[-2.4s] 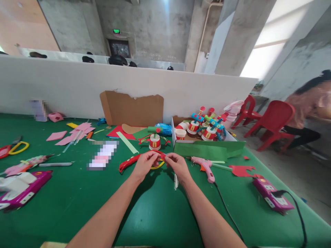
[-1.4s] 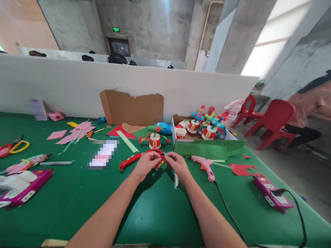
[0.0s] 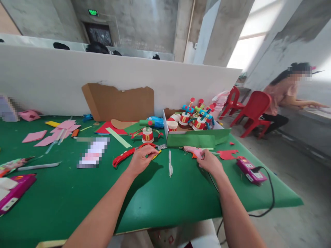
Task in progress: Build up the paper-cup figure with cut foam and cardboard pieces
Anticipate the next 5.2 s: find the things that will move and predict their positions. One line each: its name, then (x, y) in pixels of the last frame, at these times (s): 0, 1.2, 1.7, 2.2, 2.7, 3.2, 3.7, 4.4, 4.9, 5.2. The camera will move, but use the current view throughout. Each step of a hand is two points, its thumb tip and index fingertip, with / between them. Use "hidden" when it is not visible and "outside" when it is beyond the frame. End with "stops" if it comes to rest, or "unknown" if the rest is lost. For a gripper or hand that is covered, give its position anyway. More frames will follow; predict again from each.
pink hot glue gun: (196, 152) (198, 132) (178, 146) (178, 145) (177, 145) (177, 146) (177, 145) (179, 144) (179, 146) (190, 146)
small red foam circle: (157, 149) (155, 148) (154, 147) (154, 147) (154, 147) (154, 147) (154, 147) (154, 146) (150, 142) (146, 142)
left hand: (158, 152)/(159, 155) (154, 150)/(156, 152) (151, 149)/(154, 150) (151, 150)/(155, 150) (151, 149)/(156, 150) (151, 150)/(156, 149) (151, 150)/(156, 149) (150, 149)/(155, 148) (146, 145)/(150, 143) (144, 143)/(148, 142)
right hand: (199, 158)/(200, 156) (193, 139)/(192, 138) (176, 151)/(176, 150) (176, 150)/(176, 152) (176, 151)/(177, 154) (176, 151)/(178, 154) (176, 151)/(178, 154) (177, 148)/(178, 153) (176, 151)/(178, 156) (187, 150)/(193, 158)

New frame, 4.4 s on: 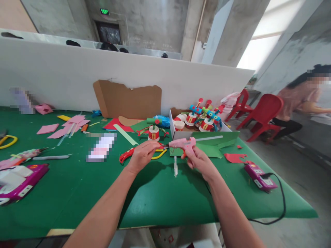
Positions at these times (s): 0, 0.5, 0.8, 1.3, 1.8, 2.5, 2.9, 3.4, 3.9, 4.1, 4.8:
pink hot glue gun: (186, 145) (185, 146) (197, 147) (214, 161) (215, 167) stops
small red foam circle: (161, 145) (157, 141) (154, 140) (155, 142) (153, 136) (150, 118) (152, 120) stops
left hand: (157, 147)/(162, 147) (153, 143)/(157, 142) (151, 141)/(155, 141) (153, 142)/(156, 141) (150, 135)/(154, 135) (148, 117)/(148, 119) (150, 119)/(150, 121) stops
right hand: (185, 149)/(184, 153) (184, 152)/(184, 156) (195, 151)/(200, 160) (212, 161)/(217, 173) (185, 134)/(186, 139) (160, 118)/(160, 125) (161, 116)/(161, 121) stops

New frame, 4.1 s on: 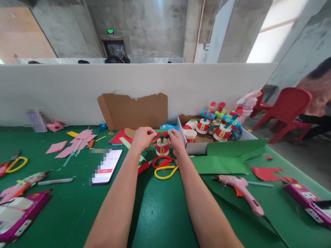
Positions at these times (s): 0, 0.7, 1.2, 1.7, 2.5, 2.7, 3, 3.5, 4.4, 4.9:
left hand: (156, 133)/(156, 136) (155, 134)/(156, 136) (151, 128)/(149, 130) (162, 136)/(158, 139) (163, 134)/(161, 134) (163, 134)/(160, 134) (163, 137)/(159, 138) (165, 137)/(154, 141) (164, 135)/(158, 139) (156, 134)/(153, 131)
right hand: (167, 127)/(169, 133) (166, 127)/(168, 133) (166, 128)/(168, 133) (167, 128)/(167, 133) (163, 136)/(163, 136) (164, 136)/(164, 135) (166, 137)/(167, 133) (165, 134)/(167, 136) (163, 134)/(163, 136) (176, 129)/(176, 131)

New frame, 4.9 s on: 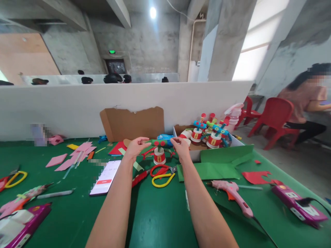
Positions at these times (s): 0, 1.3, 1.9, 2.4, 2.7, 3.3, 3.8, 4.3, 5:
left hand: (153, 144)/(150, 141) (159, 160)/(158, 151) (149, 141)/(150, 141) unknown
right hand: (170, 138)/(171, 140) (156, 176)/(157, 184) (155, 179)/(156, 188) (156, 180)/(155, 188) (156, 179)/(155, 188) (156, 179)/(156, 188) (156, 179)/(156, 187) (165, 167)/(166, 156) (168, 166)/(168, 171)

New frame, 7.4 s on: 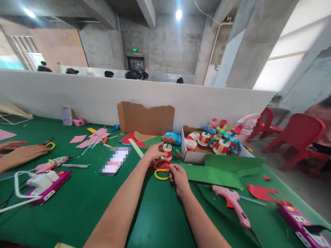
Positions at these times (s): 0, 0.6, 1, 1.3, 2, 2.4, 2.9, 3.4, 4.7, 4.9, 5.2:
small blue coil spring: hidden hidden hidden (174, 170) (173, 164) (170, 163) (169, 164) (166, 166) stops
left hand: (166, 155)/(164, 143) (168, 153)/(166, 146) (167, 153)/(162, 142) (150, 139)/(151, 141) (173, 168)/(173, 166) (168, 165)/(168, 164) (169, 166)/(169, 162) (166, 164)/(165, 161) (164, 164)/(165, 161) (166, 165)/(166, 163) (168, 166)/(167, 166)
right hand: (169, 164)/(169, 167) (168, 164)/(167, 167) (169, 162)/(169, 166) (180, 155)/(172, 161) (182, 157)/(171, 156) (176, 158)/(174, 159) (170, 162)/(172, 165) (169, 164)/(167, 160) (169, 164)/(165, 164) (170, 165)/(166, 165) (170, 167)/(166, 168)

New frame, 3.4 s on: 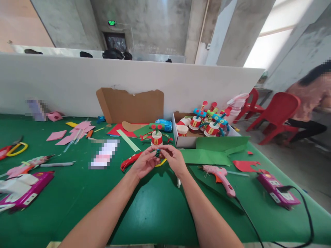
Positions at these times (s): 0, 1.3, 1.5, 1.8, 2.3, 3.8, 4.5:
pink hot glue gun: (221, 175) (221, 175) (221, 175) (221, 175) (221, 175) (217, 175) (220, 157)
right hand: (161, 151)/(158, 148) (161, 152)/(157, 151) (162, 152)/(158, 153) (162, 154)/(158, 155) (163, 154)/(160, 154) (219, 174)/(220, 174) (213, 168)/(216, 165)

